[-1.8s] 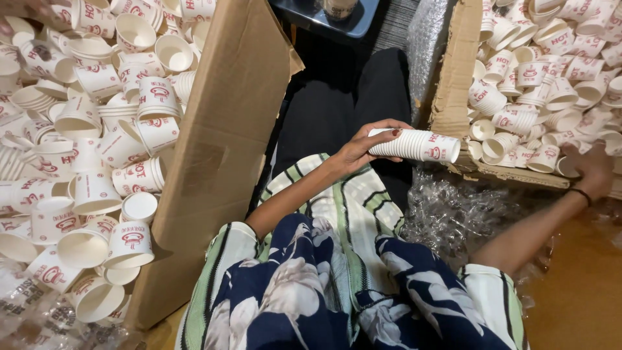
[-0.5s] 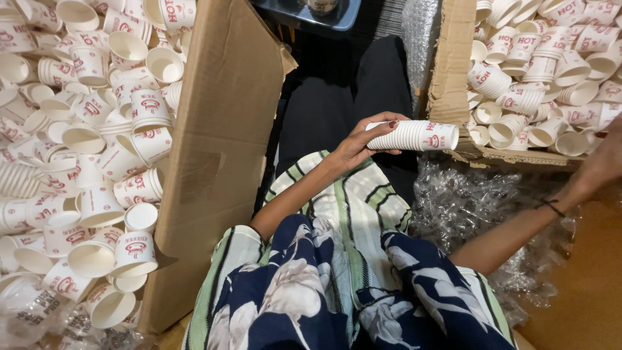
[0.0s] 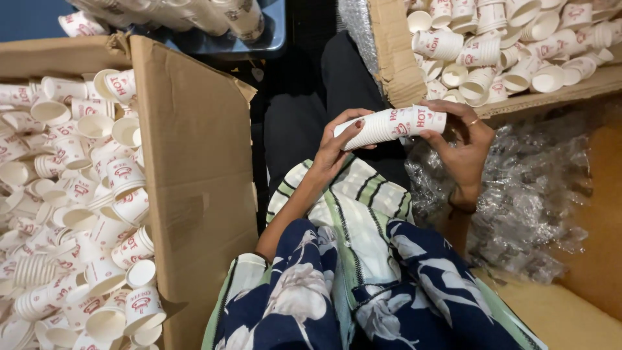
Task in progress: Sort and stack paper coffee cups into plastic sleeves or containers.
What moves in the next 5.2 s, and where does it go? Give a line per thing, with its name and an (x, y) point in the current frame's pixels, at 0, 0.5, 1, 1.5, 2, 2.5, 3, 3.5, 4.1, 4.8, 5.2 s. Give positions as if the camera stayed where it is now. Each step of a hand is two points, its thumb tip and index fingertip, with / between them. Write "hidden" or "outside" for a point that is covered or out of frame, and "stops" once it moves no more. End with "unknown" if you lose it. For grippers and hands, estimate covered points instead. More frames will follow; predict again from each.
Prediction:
tall stack of paper cups: (377, 128) (419, 107) (591, 137) (620, 132) (506, 113) (423, 131) (401, 130) (401, 127) (399, 130) (377, 124) (375, 143)
clear plastic sleeve: hidden hidden hidden (446, 166) (387, 77) (352, 63) (357, 61) (344, 50) (330, 88) (320, 92) (332, 103)
left hand: (361, 123)/(370, 117) (390, 130)/(403, 107) (441, 164)/(460, 151) (435, 185)/(450, 185) (371, 46)/(373, 33) (319, 23)/(328, 19) (329, 33)/(329, 17) (353, 70)/(315, 39) (336, 69)/(330, 77) (343, 74)/(343, 90) (353, 113)/(350, 100)
right hand: (420, 126)/(436, 102) (424, 120)/(464, 84) (579, 153)/outside (574, 151)/outside (486, 140)/(550, 99) (418, 160)/(438, 106) (397, 159)/(409, 108) (398, 154)/(412, 104) (395, 154)/(407, 105) (378, 151)/(381, 104) (381, 149)/(366, 107)

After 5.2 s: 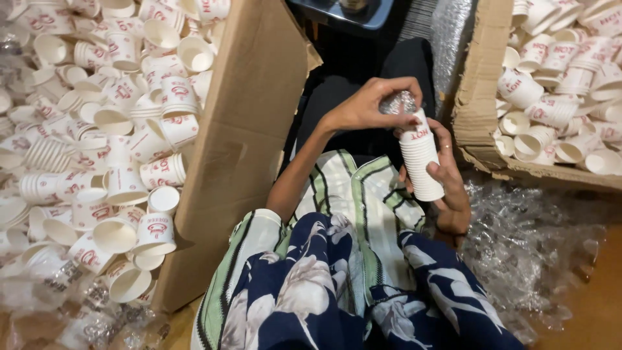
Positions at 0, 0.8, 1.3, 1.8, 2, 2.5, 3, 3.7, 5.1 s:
tall stack of paper cups: (421, 157) (422, 152) (421, 152) (418, 157) (420, 155) (425, 148) (416, 148) (415, 143) (425, 129)
clear plastic sleeve: (398, 103) (400, 84) (400, 89) (412, 107) (407, 108) (420, 101) (399, 92) (399, 83) (415, 109)
left hand: (415, 121)/(415, 108) (405, 109)/(408, 92) (409, 103)/(401, 96) (406, 104)/(401, 101) (396, 99)/(394, 93) (402, 106)/(403, 95) (399, 118)/(410, 103) (398, 123)/(417, 113) (417, 145)/(416, 138)
right hand: (427, 166)/(424, 121) (427, 155)/(431, 116) (418, 157)/(429, 119) (422, 162)/(422, 128) (421, 163)/(422, 128) (430, 152)/(428, 126) (412, 150)/(424, 126) (403, 156)/(424, 117) (434, 151)/(445, 136)

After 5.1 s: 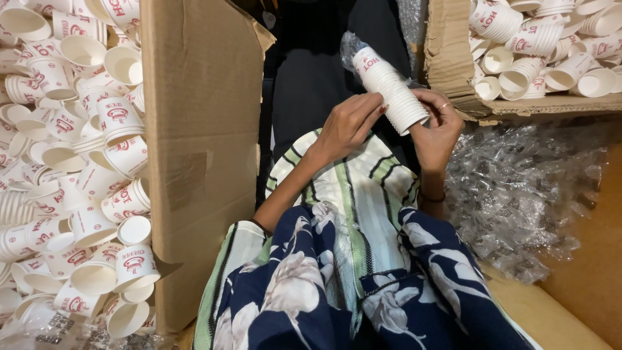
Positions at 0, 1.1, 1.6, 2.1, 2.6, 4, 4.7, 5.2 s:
tall stack of paper cups: (391, 89) (367, 108) (358, 62) (406, 87) (305, 54) outside stops
clear plastic sleeve: (374, 70) (374, 113) (358, 68) (406, 87) (305, 54) outside stops
short stack of paper cups: (520, 76) (520, 76) (520, 76) (520, 76) (520, 76) (512, 79) (560, 65) (429, 113)
left hand: (382, 110)/(380, 102) (382, 135)/(378, 86) (356, 108)/(376, 78) (381, 134)/(408, 124) (325, 84)/(292, 47) outside/(219, 6) (388, 79)/(387, 70) (445, 135)/(454, 93)
right hand: (404, 111)/(413, 93) (385, 121)/(395, 103) (386, 136)/(384, 108) (387, 130)/(419, 106) (369, 127)/(391, 117) (523, 88)/(539, 81) (571, 64)/(591, 61) (449, 104)/(453, 93)

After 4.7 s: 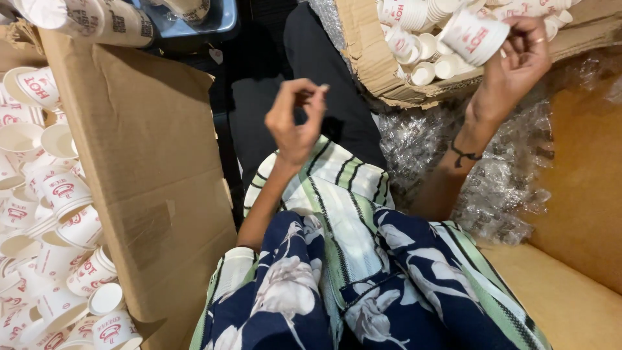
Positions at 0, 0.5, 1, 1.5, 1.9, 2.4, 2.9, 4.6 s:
short stack of paper cups: (473, 37) (362, 113) (362, 121) (362, 120) (355, 123) (354, 125) (352, 126) (333, 119)
few nested paper cups: hidden hidden (511, 40) (488, 20) (392, 103) (370, 113) (370, 114) (345, 109)
white paper cup with red print: hidden hidden hidden hidden hidden hidden (473, 37) (350, 104)
left hand: (315, 91)/(309, 83) (382, 130)/(376, 90) (379, 133)/(374, 101) (379, 131)/(371, 99) (376, 126)/(363, 98) (375, 129)/(360, 97) (369, 121)/(371, 96) (348, 106)/(353, 91)
right hand: (487, 31)/(502, 26) (384, 97)/(383, 86) (502, 45)/(516, 32) (505, 14)/(510, 7) (413, 81)/(407, 73) (377, 101)/(371, 88) (467, 36)/(473, 31) outside

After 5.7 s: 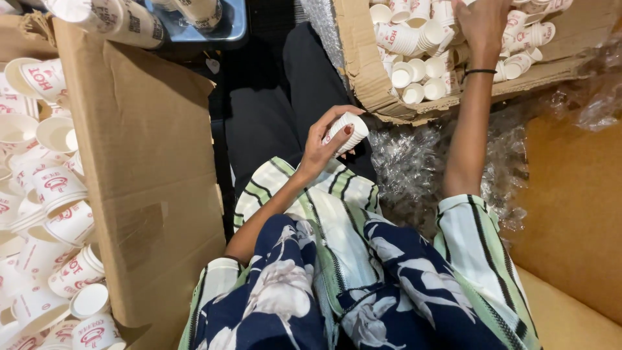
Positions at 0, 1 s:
white paper cup with red print: (468, 4) (356, 120)
left hand: (351, 127)/(359, 114) (350, 130)/(350, 99)
right hand: (456, 4)/outside (394, 73)/(390, 44)

